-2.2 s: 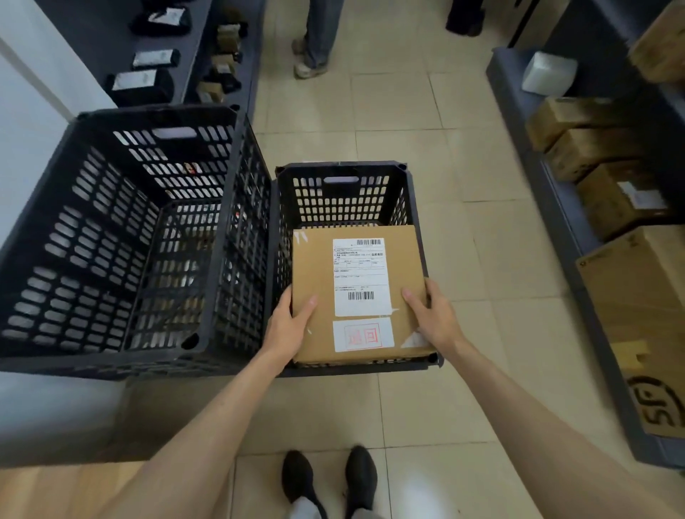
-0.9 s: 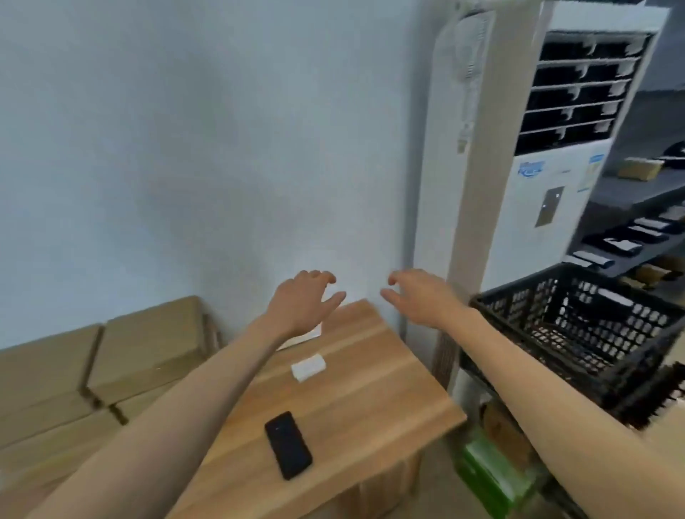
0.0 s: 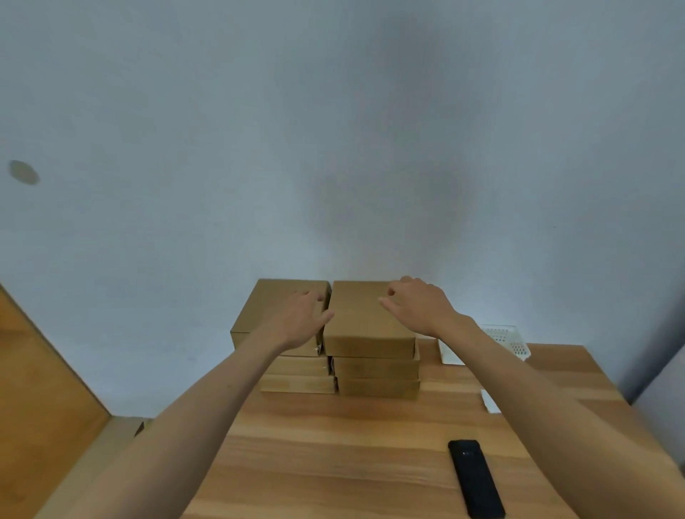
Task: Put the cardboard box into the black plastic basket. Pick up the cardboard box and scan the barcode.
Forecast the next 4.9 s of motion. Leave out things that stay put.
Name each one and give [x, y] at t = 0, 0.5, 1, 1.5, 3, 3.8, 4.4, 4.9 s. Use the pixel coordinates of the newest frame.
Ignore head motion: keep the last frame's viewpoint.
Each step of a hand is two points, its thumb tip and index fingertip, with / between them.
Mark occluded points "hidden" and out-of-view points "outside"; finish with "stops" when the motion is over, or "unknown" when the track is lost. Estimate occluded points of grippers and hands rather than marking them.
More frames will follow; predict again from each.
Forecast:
cardboard box with corner shipping label: [369, 317] [367, 311] [370, 316] [378, 329] [382, 406] [384, 431] [379, 440] [377, 450]
left hand: [334, 308]/[322, 295] [337, 320]/[326, 318] [342, 328]/[329, 330] [346, 340]/[329, 332] [320, 377]/[333, 394] [333, 421]/[334, 409] [335, 432]/[336, 409] [331, 441]/[312, 450]
right hand: [381, 296]/[391, 297] [393, 310]/[405, 317] [396, 329]/[412, 332] [406, 344]/[415, 348] [446, 389]/[428, 410] [421, 415]/[424, 425] [415, 461]/[419, 448] [411, 440]/[435, 422]

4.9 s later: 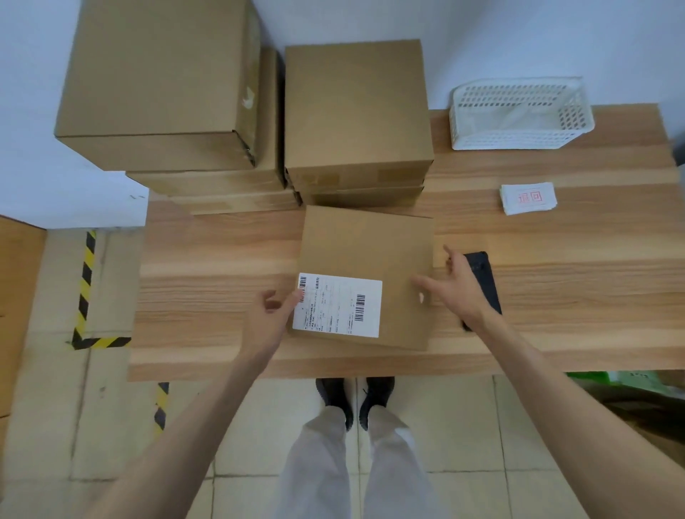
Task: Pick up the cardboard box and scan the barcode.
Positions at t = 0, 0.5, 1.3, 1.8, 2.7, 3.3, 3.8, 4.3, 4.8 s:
cardboard box with corner shipping label: [364, 278] [363, 279] [373, 275] [374, 275] [378, 289] stops
black handheld barcode scanner: [483, 286] [483, 286] [474, 287] [473, 287] [412, 289] [406, 290] [407, 298] stops
left hand: [302, 290]/[279, 293] [314, 304]/[308, 307] [319, 273]/[311, 268] [320, 274]/[314, 269] [325, 287]/[321, 277] stops
right hand: [413, 278]/[444, 245] [408, 255]/[423, 231] [458, 291]/[497, 293] [451, 284]/[501, 290] [387, 283]/[431, 282] [382, 280]/[423, 284] [384, 289]/[424, 300] stops

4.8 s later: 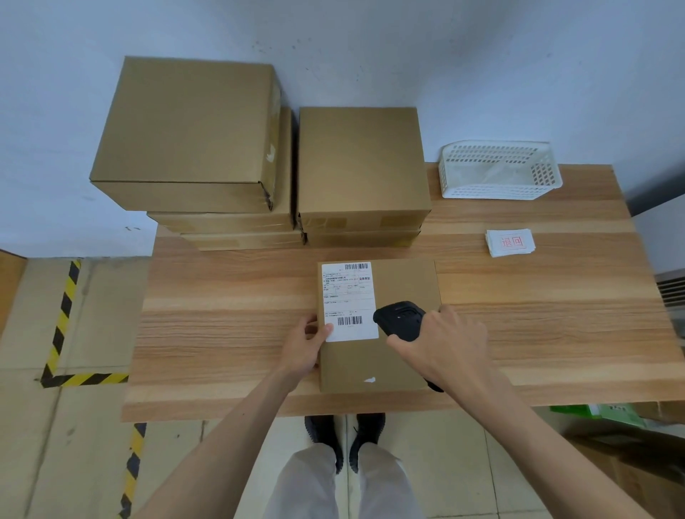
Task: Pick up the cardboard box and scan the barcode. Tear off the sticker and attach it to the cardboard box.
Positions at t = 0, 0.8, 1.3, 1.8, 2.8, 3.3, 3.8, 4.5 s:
black handheld barcode scanner: [413, 337] [480, 321] [473, 329] stops
white sticker with red characters: [511, 242] [511, 242] [511, 242] [511, 242] [507, 242] [506, 241] [512, 235] [494, 244]
left hand: [330, 323]/[321, 314] [331, 322]/[326, 311] [322, 321]/[322, 317] [422, 249]/[418, 251] [491, 239]/[485, 242] [488, 236]/[485, 239] [493, 230]/[495, 232] [505, 247]/[490, 251]
right hand: [393, 327]/[428, 338] [463, 312]/[492, 329] [457, 320]/[487, 329] [501, 273]/[518, 281] [521, 242]/[529, 244] [520, 243]/[530, 242] [524, 240]/[529, 245] [525, 250]/[512, 252]

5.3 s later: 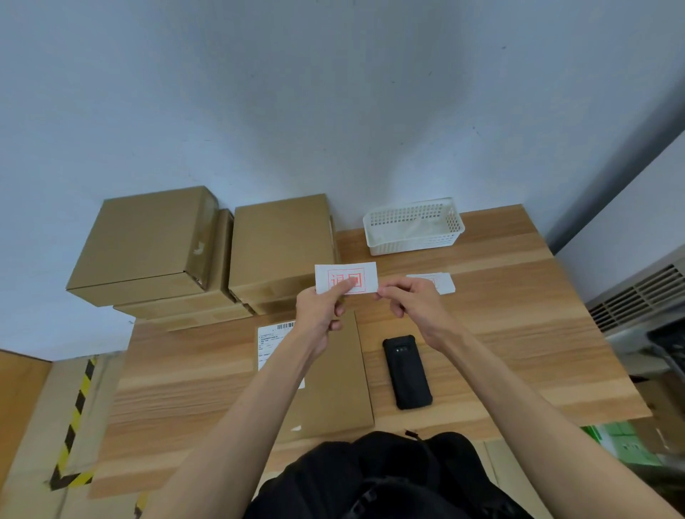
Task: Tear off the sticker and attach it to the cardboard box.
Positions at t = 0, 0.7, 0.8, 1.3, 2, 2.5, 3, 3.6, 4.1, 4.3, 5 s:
white sticker with red characters: [347, 278] [352, 282] [359, 282] [372, 292] [373, 301] [377, 304] [376, 305] [379, 297] [372, 305] [369, 306] [358, 304]
left hand: [353, 280]/[349, 284] [354, 282]/[329, 262] [358, 284]/[352, 276] [371, 292]/[372, 292] [373, 297]/[376, 300] [376, 300]/[380, 304] [374, 305]/[376, 309] [373, 303]/[377, 310] [371, 302]/[374, 309] [369, 301]/[371, 309] [355, 309]/[355, 316]
right hand: [380, 290]/[372, 289] [378, 289]/[373, 294] [378, 288]/[373, 293] [377, 293]/[370, 296] [377, 301]/[372, 305] [379, 301]/[374, 307] [377, 304]/[372, 311] [377, 304]/[374, 311] [374, 304]/[372, 310] [371, 304]/[369, 311] [359, 312]/[354, 318]

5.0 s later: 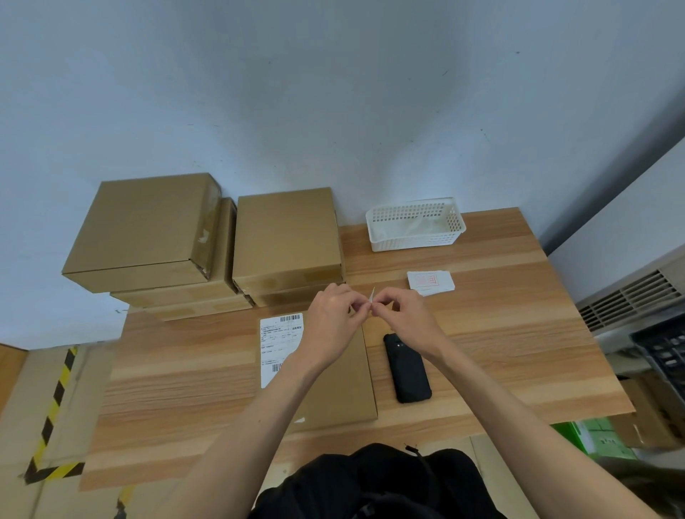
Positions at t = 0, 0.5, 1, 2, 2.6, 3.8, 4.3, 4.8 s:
white sticker with red characters: [371, 297] [333, 289] [346, 258] [379, 250] [380, 253] [300, 359] [310, 397] [311, 397]
white sticker backing paper: hidden [352, 293] [393, 266] [435, 217] hidden hidden hidden hidden
left hand: [368, 303]/[368, 310] [311, 287]/[317, 290] [318, 259]/[323, 260] [373, 258]/[376, 262] [381, 261]/[381, 264] [276, 365]/[280, 366] [279, 403]/[278, 412] [287, 399]/[276, 403]
right hand: [372, 305]/[367, 312] [364, 302]/[361, 307] [420, 269]/[415, 274] [427, 213]/[427, 216] [381, 249]/[382, 257] [325, 354]/[322, 359] [332, 392]/[333, 399] [338, 389]/[346, 391]

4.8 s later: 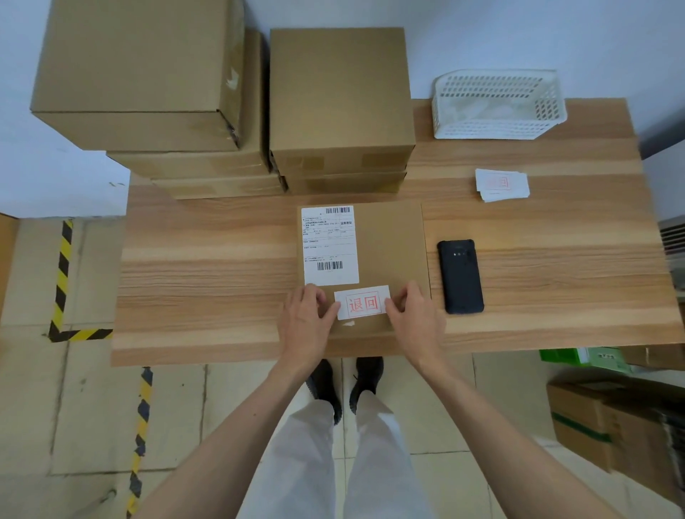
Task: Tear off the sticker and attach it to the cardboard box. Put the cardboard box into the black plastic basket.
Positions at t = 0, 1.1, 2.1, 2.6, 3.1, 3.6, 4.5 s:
cardboard box with corner shipping label: [364, 270] [364, 270] [387, 257] [631, 33] hidden hidden outside
white sticker with red characters: [362, 302] [363, 302] [385, 298] [578, 137] outside hidden outside
left hand: [334, 302]/[323, 305] [335, 314]/[314, 293] [329, 278]/[330, 270] [492, 75]/[481, 70] outside unknown
right hand: [392, 296]/[401, 299] [391, 309]/[413, 292] [441, 274]/[444, 263] outside unknown

